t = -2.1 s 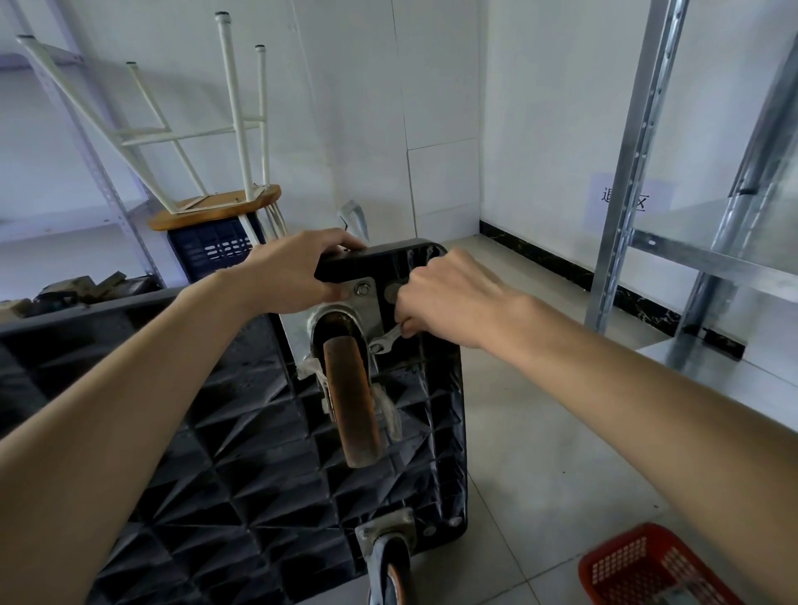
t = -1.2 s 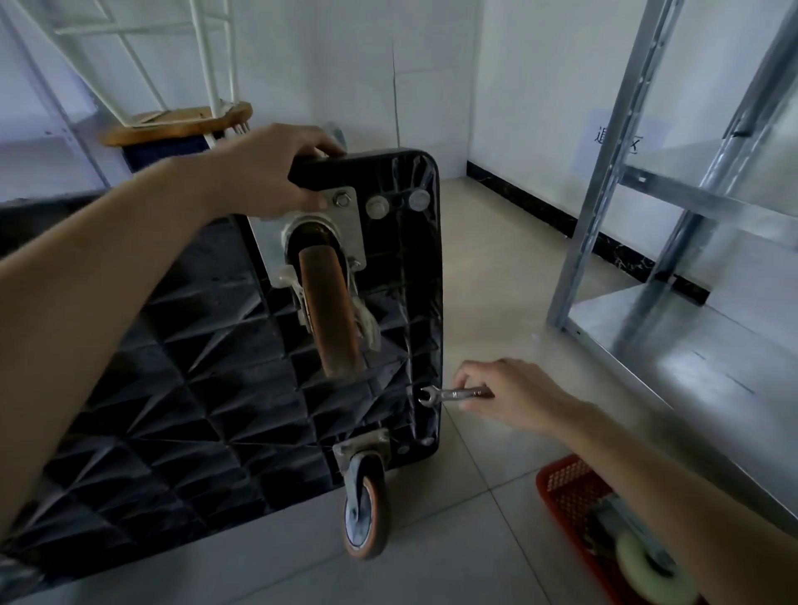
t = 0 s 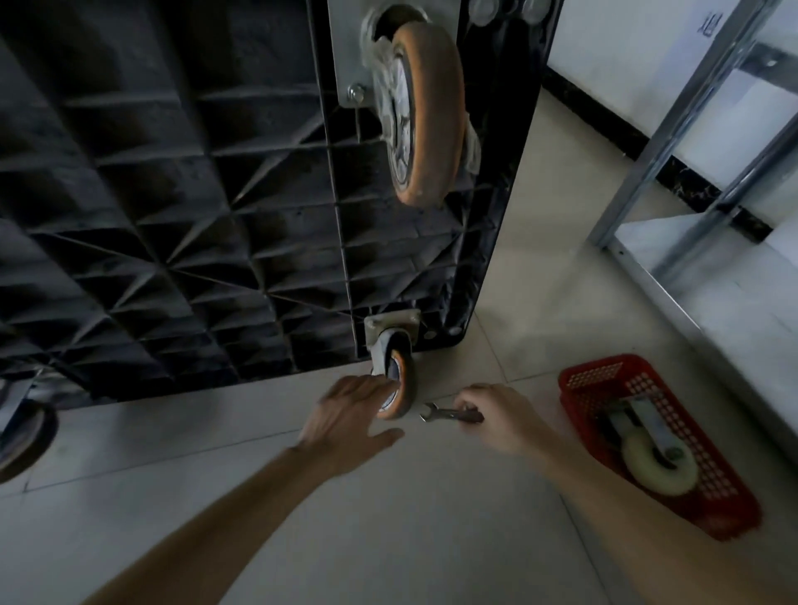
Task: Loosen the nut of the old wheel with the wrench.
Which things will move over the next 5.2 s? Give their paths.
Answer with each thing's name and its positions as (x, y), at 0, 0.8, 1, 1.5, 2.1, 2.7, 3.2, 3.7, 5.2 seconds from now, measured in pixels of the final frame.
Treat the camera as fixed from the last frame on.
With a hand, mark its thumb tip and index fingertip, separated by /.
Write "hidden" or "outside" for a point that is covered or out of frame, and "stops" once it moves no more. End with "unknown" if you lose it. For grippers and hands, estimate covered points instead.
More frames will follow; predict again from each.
silver open-end wrench: (464, 415) (483, 444) (483, 444) hidden hidden hidden hidden hidden hidden
left hand: (402, 432)/(395, 387) (426, 386)/(419, 343) (467, 351)/(461, 300) outside outside outside outside outside outside
right hand: (462, 422)/(460, 414) (477, 394)/(477, 375) (503, 334)/(503, 302) (602, 11)/outside outside outside outside outside outside

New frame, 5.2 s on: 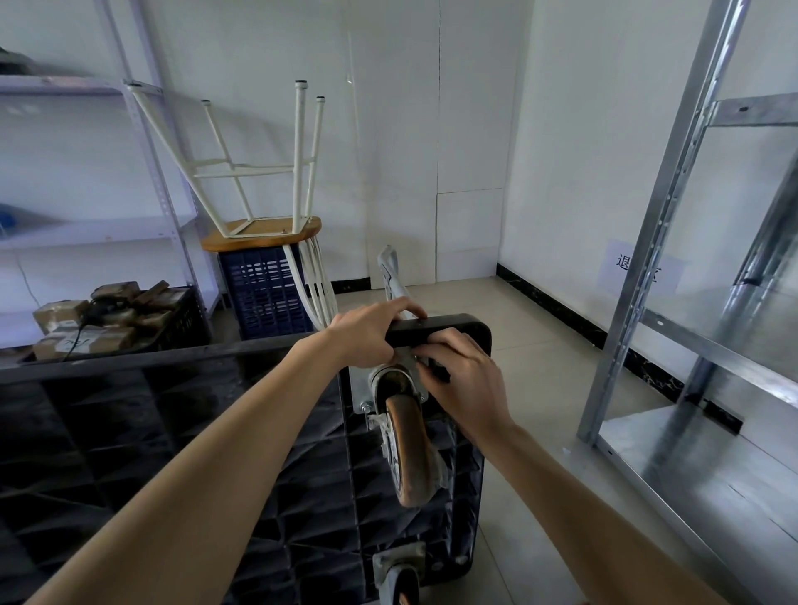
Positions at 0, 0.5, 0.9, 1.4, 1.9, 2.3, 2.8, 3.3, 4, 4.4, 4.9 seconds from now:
small steel hex nut: (415, 353) (416, 355) (415, 354) (417, 355) (416, 354) (417, 353) (415, 353) (417, 337) (421, 316) (422, 314) (428, 319)
right hand: (419, 365)/(416, 350) (422, 363)/(420, 351) (424, 361)/(417, 351) (422, 361)/(424, 344) (419, 359)/(422, 346) (423, 360)/(421, 342) (427, 360)/(415, 354) (428, 364)/(408, 347) (420, 327)/(419, 308) (425, 323)/(413, 307) (428, 327)/(425, 306)

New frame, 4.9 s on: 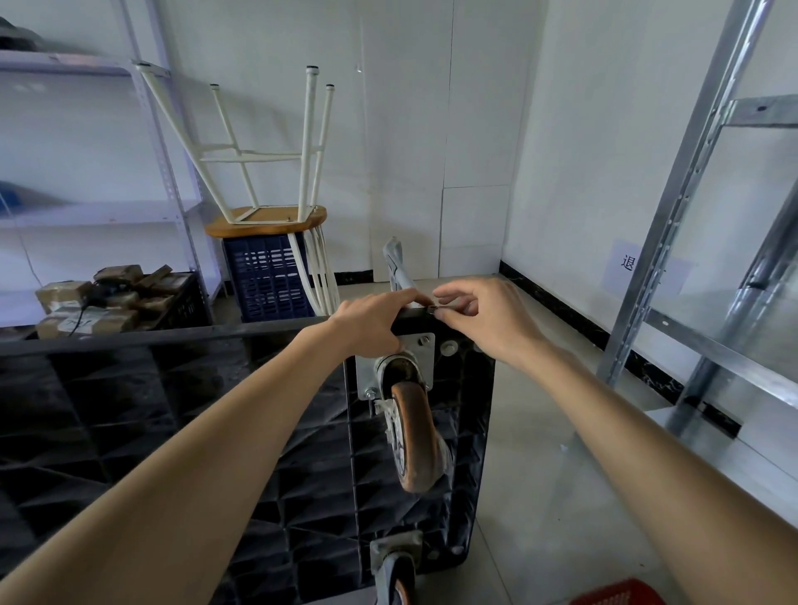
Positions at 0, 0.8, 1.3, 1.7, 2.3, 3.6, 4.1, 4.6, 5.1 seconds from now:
silver open-end wrench: hidden outside outside outside outside (491, 428) (473, 404) (467, 409) (466, 387)
left hand: (398, 341)/(430, 301) (356, 481)/(350, 427) outside/(398, 574) outside outside (398, 342)/(395, 293) (420, 339)/(422, 291) (423, 339)/(424, 299) (423, 340)/(425, 298)
right hand: (436, 315)/(433, 293) (461, 430)/(463, 396) outside/(458, 587) outside outside (492, 422)/(487, 419) (467, 403)/(462, 397) (460, 403)/(455, 400) (470, 382)/(456, 379)

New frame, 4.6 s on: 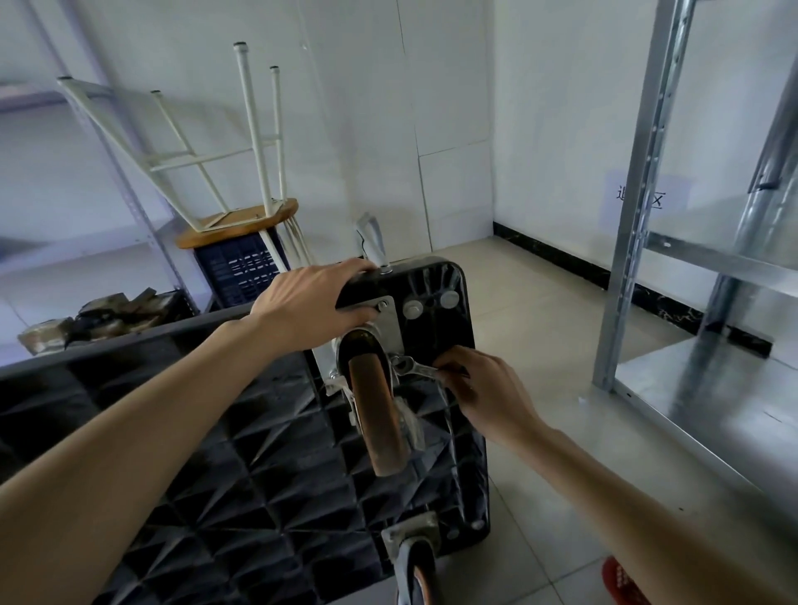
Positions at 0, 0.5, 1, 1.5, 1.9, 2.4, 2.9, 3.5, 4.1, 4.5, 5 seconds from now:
silver open-end wrench: (436, 373) (426, 348) (442, 368) (439, 374) (432, 381) (426, 389) (426, 389) (425, 390) (430, 373) (415, 352) (435, 371)
right hand: (438, 369)/(432, 367) (442, 343)/(426, 343) (448, 362)/(441, 361) (443, 370)/(434, 365) (438, 383)/(430, 377) (431, 391)/(424, 384) (431, 393)/(423, 384) (433, 394)/(424, 389) (434, 368)/(425, 365) (439, 324)/(420, 333) (439, 366)/(431, 364)

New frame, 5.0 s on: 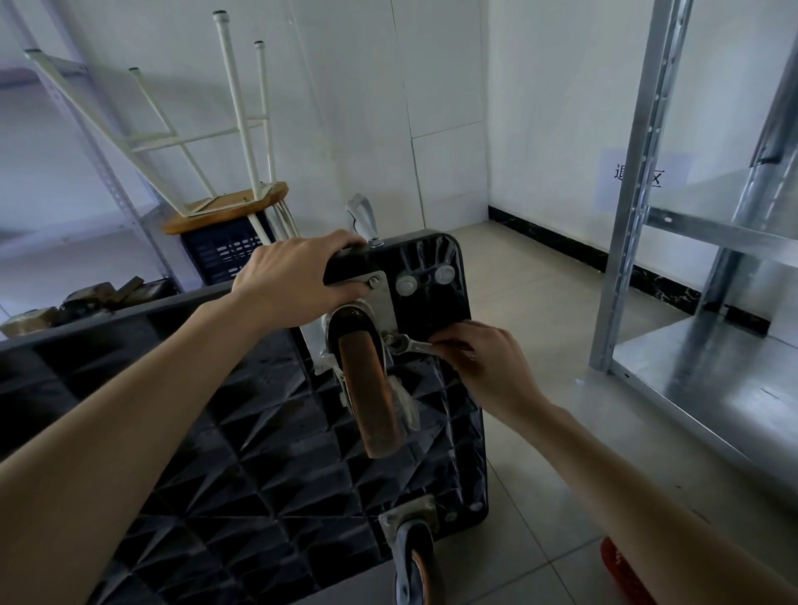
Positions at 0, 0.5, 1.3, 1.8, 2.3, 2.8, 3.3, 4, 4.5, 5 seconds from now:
silver open-end wrench: (431, 348) (412, 326) (430, 353) (425, 326) (429, 345) (410, 327) (425, 339) (407, 325) (429, 348) (425, 349)
right hand: (436, 345)/(427, 343) (438, 316)/(414, 318) (432, 350)/(422, 347) (456, 321)/(430, 319) (433, 337)/(423, 334) (436, 321)/(413, 320) (435, 331)/(421, 331) (430, 310)/(410, 316) (436, 343)/(426, 340) (429, 346)/(419, 341)

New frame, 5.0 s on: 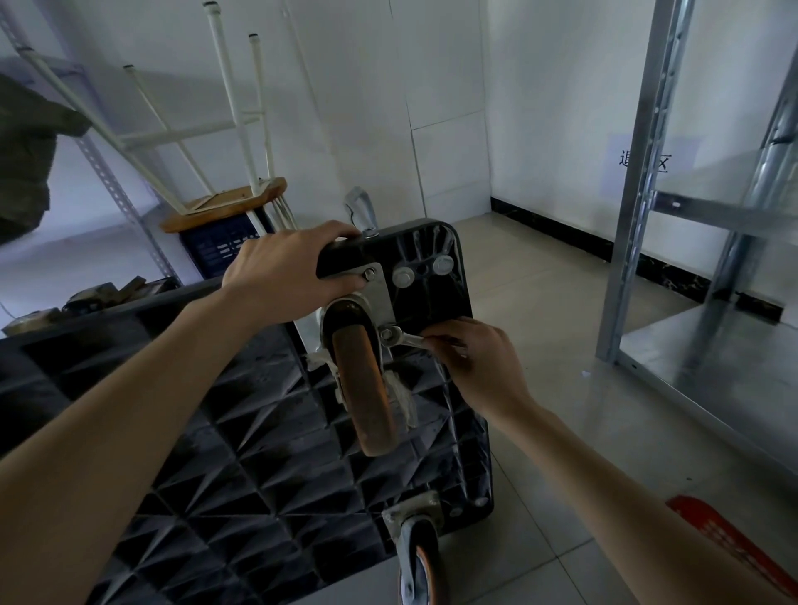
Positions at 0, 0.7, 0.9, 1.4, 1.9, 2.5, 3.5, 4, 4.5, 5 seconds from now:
silver open-end wrench: (424, 342) (420, 323) (428, 335) (426, 344) (421, 339) (416, 325) (419, 345) (416, 351) (412, 357) (420, 332)
right hand: (427, 338)/(417, 334) (436, 311)/(419, 313) (436, 326)/(424, 326) (434, 341)/(423, 337) (433, 334)/(421, 332) (443, 316)/(419, 313) (430, 343)/(418, 336) (427, 353)/(417, 349) (422, 357)/(412, 354) (433, 325)/(424, 324)

